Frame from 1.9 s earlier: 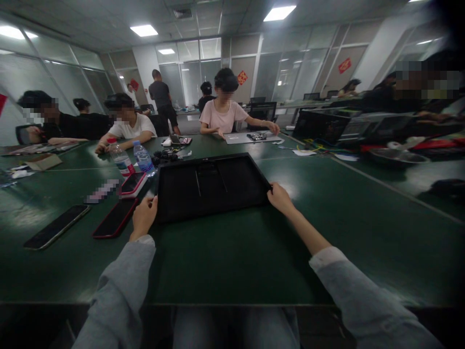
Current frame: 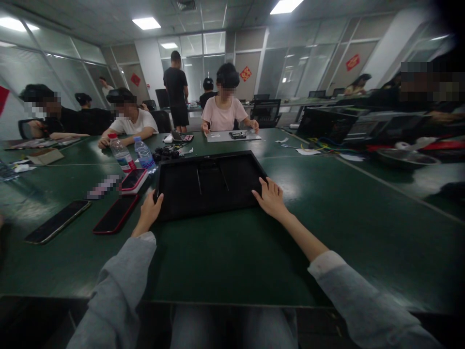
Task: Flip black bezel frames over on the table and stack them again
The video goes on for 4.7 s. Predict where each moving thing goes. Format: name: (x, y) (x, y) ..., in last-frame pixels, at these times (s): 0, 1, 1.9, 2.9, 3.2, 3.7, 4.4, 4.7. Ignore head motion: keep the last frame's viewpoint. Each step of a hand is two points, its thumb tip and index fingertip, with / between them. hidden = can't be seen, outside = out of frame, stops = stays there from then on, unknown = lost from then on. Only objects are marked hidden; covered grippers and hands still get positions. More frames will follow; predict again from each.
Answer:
black bezel frame: (214, 184) (209, 184) hidden (342, 153) (256, 145) (209, 175) (209, 183) (210, 184)
black screen back cover: (214, 185) (209, 185) hidden (362, 183) stops

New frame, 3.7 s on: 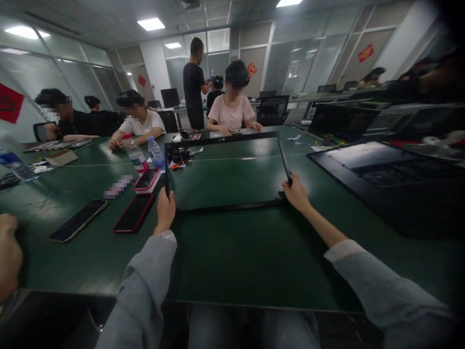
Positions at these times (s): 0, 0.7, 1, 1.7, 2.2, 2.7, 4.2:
black bezel frame: (225, 174) (224, 182) (225, 184) (224, 186) stops
right hand: (284, 182)/(288, 171) (280, 187)/(278, 177) stops

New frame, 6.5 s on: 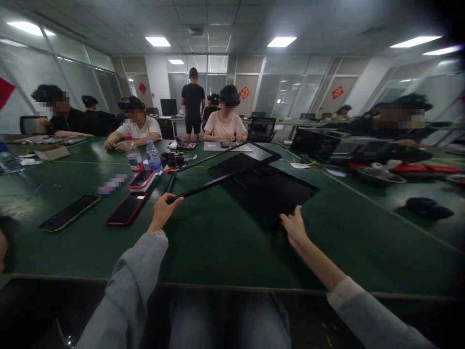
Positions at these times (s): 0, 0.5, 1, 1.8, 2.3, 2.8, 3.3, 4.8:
black bezel frame: (222, 167) (219, 175) (216, 183) stops
left hand: (182, 198)/(175, 198) (181, 201)/(174, 199) (181, 204)/(174, 201) (183, 208)/(176, 204) (169, 197)/(163, 190) (171, 197)/(166, 194) (171, 198)/(166, 195) (202, 194)/(200, 184)

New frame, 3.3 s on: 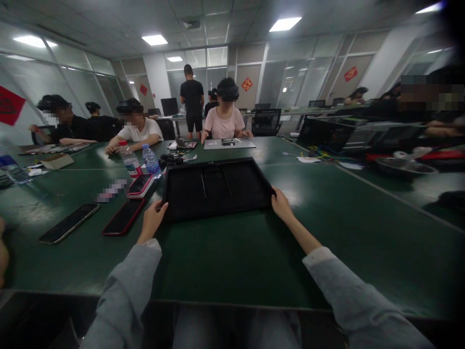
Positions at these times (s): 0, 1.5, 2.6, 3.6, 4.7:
left hand: (167, 204)/(163, 201) (200, 198)/(198, 187) (213, 198)/(212, 191) (213, 198)/(212, 191) (202, 193)/(203, 185)
right hand: (273, 195)/(270, 186) (264, 192)/(264, 182) (220, 199)/(219, 191) (220, 199)/(222, 186) (232, 196)/(230, 187)

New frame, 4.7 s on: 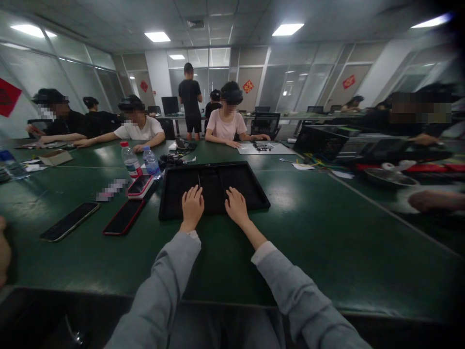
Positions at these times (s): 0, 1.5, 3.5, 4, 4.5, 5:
black bezel frame: (211, 188) (210, 188) hidden hidden (215, 178) (212, 191)
black screen back cover: (211, 189) (210, 189) hidden (329, 190) stops
left hand: (201, 197)/(201, 189) (162, 199)/(159, 197) (164, 200)/(160, 198) (163, 197)/(159, 196) (162, 195)/(154, 190) (166, 202)/(164, 199)
right hand: (229, 200)/(227, 191) (259, 195)/(261, 191) unknown

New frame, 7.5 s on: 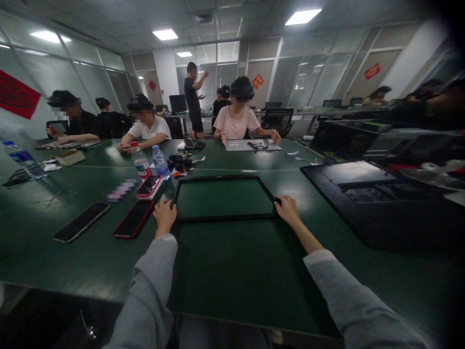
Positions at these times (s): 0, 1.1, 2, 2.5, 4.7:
black bezel frame: (223, 198) (224, 198) (223, 198) (223, 197) (216, 160)

